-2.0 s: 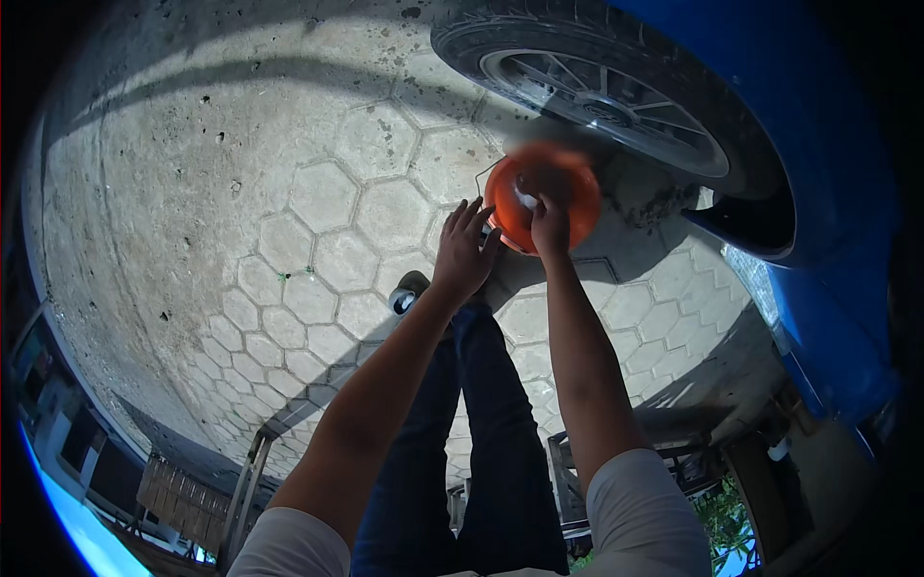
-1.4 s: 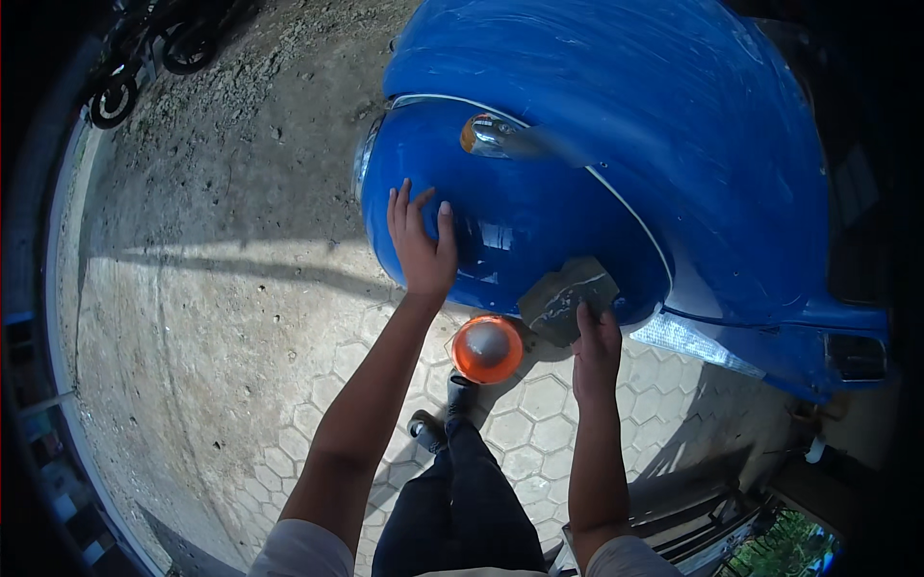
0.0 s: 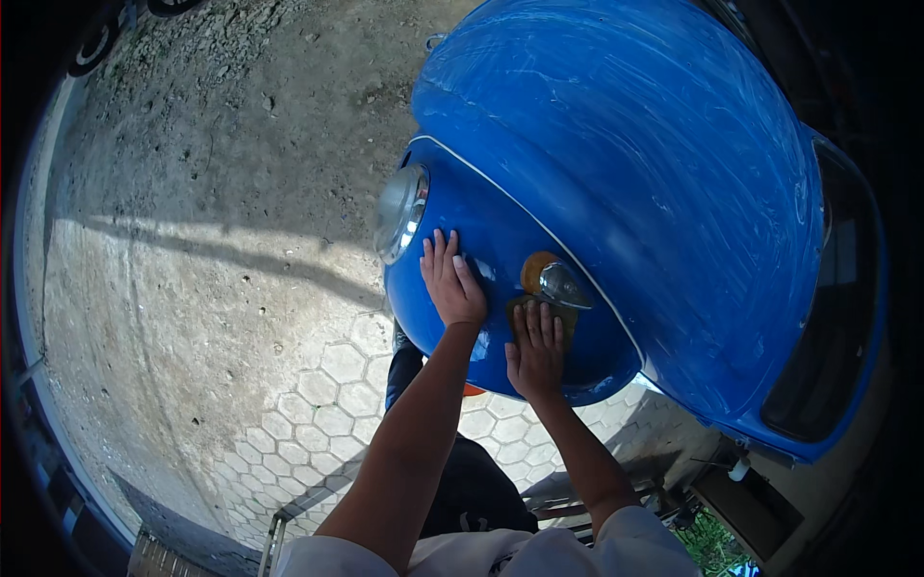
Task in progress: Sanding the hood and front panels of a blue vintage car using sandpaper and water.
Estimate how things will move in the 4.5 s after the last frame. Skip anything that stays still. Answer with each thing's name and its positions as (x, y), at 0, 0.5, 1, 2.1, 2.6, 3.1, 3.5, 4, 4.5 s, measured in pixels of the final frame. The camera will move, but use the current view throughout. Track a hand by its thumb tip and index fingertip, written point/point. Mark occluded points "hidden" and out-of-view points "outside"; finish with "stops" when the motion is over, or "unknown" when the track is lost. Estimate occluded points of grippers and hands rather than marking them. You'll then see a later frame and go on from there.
orange plastic bucket: (472, 389) (472, 389) (472, 389) (472, 389) (472, 389) (472, 389) (470, 386) (383, 394) (285, 293)
olive sandpaper sheet: (540, 320) (484, 270) (492, 209) (505, 251) (515, 393) (480, 420) (498, 421) (425, 394) (346, 274)
left hand: (461, 258)/(452, 231) (421, 230)/(406, 212) (431, 236)/(417, 214) (420, 220)/(411, 201) (443, 384)/(435, 368) (432, 349)/(408, 333) (474, 389)/(464, 389) (398, 389)/(395, 399) (308, 302)/(306, 321)
right hand: (509, 342)/(518, 308) (444, 287)/(460, 255) (462, 220)/(476, 195) (473, 259)/(492, 230) (498, 421)/(508, 397) (488, 432)/(485, 421) (510, 422)/(501, 414) (434, 393)/(427, 388) (338, 280)/(342, 286)

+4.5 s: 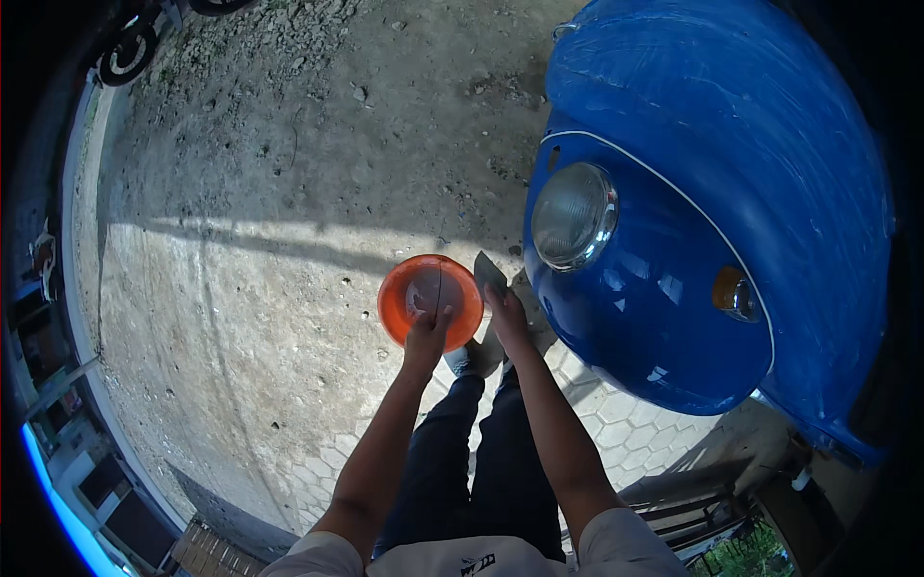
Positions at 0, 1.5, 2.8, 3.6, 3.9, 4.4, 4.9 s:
orange plastic bucket: (430, 301) (481, 73) stops
olive sandpaper sheet: (491, 278) (466, 111) (776, 113) (801, 299) (777, 272) (820, 371) (809, 279)
left hand: (448, 309)/(442, 330) (424, 91)/(416, 97) (587, 34)/(596, 35) (822, 269)/(833, 273) (825, 276)/(842, 279) (825, 285)/(842, 291) (833, 279)/(842, 286)
right hand: (486, 285)/(483, 290) (462, 117)/(468, 103) (737, 105)/(775, 122) (790, 248)/(795, 285) (769, 234)/(777, 273) (824, 359)/(816, 387) (808, 266)/(812, 304)

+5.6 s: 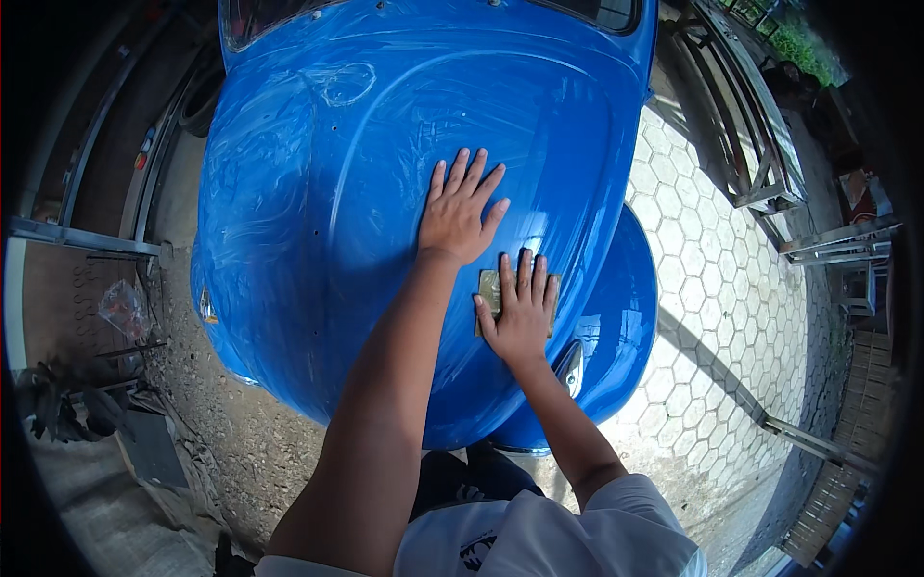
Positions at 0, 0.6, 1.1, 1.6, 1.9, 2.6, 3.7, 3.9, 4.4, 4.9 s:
olive sandpaper sheet: (505, 300) (542, 93) (521, 164) (527, 131) (526, 94) (503, 66) (446, 91) (448, 159) (434, 189) (432, 76)
left hand: (502, 201)/(500, 165) (397, 188)/(381, 150) (395, 186)/(379, 147) (403, 185)/(387, 146) unknown
right hand: (483, 286)/(510, 247) (523, 88)/(563, 72) (446, 215)/(476, 170) (502, 124)/(537, 101) (497, 86)/(519, 66) (473, 61)/(486, 39) (419, 94)/(425, 66) (417, 161)/(425, 127) (405, 213)/(441, 177) (417, 79)/(444, 56)

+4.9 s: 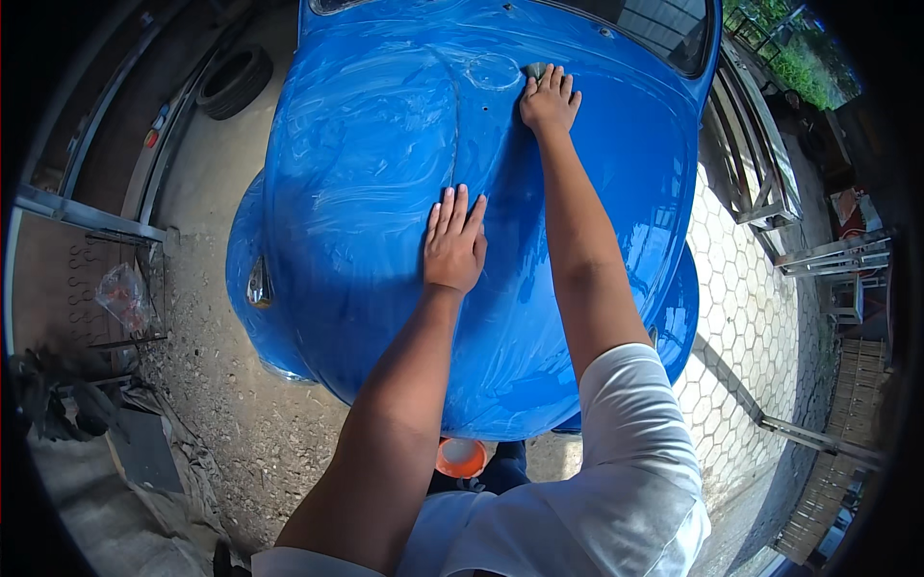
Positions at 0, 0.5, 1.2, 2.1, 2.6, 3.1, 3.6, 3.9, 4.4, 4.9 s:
olive sandpaper sheet: (540, 79) (483, 280) (494, 269) (507, 329) (587, 168) (572, 268) (568, 304) (575, 269) (559, 184) (566, 253)
left hand: (479, 226)/(481, 197) (453, 214)/(436, 185) (457, 212)/(446, 187) (479, 222)/(476, 191) (518, 282)/(515, 255) (509, 285)/(496, 259) (511, 281)/(498, 254) (514, 286)/(501, 259) stops
right hand: (529, 80)/(550, 64) (473, 292)/(481, 255) (484, 289)/(493, 254) (497, 345)/(517, 317) (577, 173)/(598, 153) (561, 279)/(586, 256) (556, 316)/(582, 293) (565, 280)/(588, 255) (551, 197)/(571, 172) (557, 265)/(578, 238)

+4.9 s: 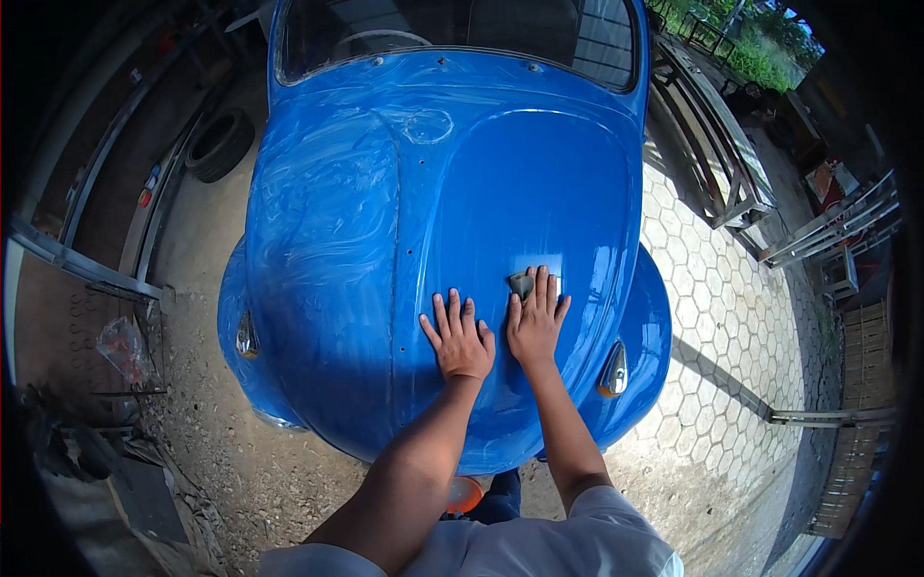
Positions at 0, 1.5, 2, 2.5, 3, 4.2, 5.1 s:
olive sandpaper sheet: (525, 284) (519, 426) (485, 348) (444, 243) (452, 418) (422, 406) (464, 438)
left hand: (480, 326)/(464, 302) (480, 368)/(478, 340) (414, 398)/(410, 369) (411, 396)/(394, 368) (412, 398)/(401, 367) (373, 441)/(397, 402) (414, 486)/(410, 456)
right hand: (516, 297)/(535, 269) (510, 434)/(531, 415) (473, 363)/(491, 334) (435, 258)/(455, 228) (445, 428)/(455, 403) (411, 419)/(425, 395) (452, 449)/(464, 431)

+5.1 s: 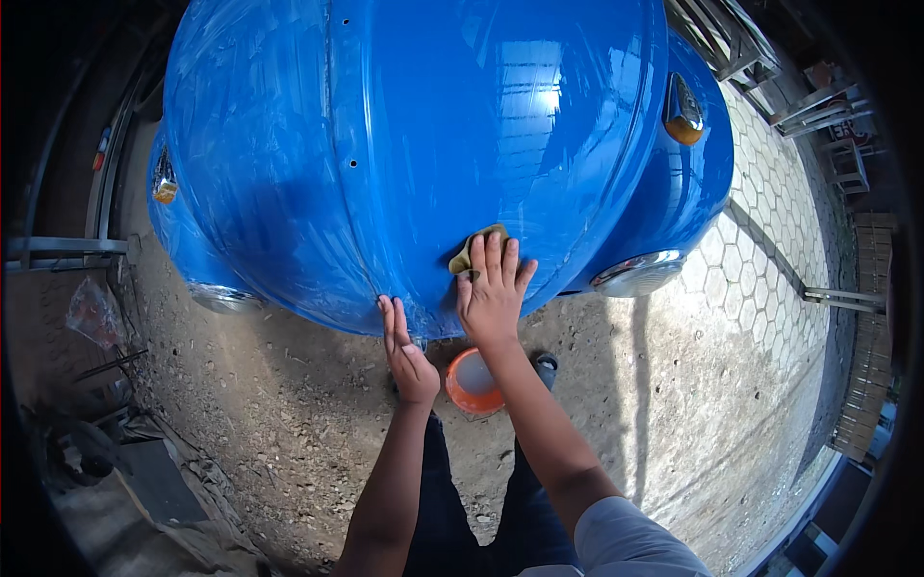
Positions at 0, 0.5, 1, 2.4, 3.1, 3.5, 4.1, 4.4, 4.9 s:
olive sandpaper sheet: (478, 251) (488, 295) (532, 274) (548, 276) (508, 227) (517, 369) (461, 372) (479, 381) (487, 368)
left hand: (407, 343)/(397, 299) (506, 211)/(492, 181) (613, 160)/(625, 124) (566, 164)/(569, 133) (435, 306)/(389, 270) (441, 353)/(420, 324) (472, 414)/(467, 394) (471, 409)/(468, 393) (454, 378)/(455, 373)
right hand: (462, 274)/(476, 239) (470, 312)/(476, 278) (515, 283)/(537, 253) (524, 284)/(560, 259) (482, 256)/(512, 221) (509, 372)/(524, 351) (473, 384)/(469, 365) (474, 383)/(473, 370) (495, 382)/(505, 358)

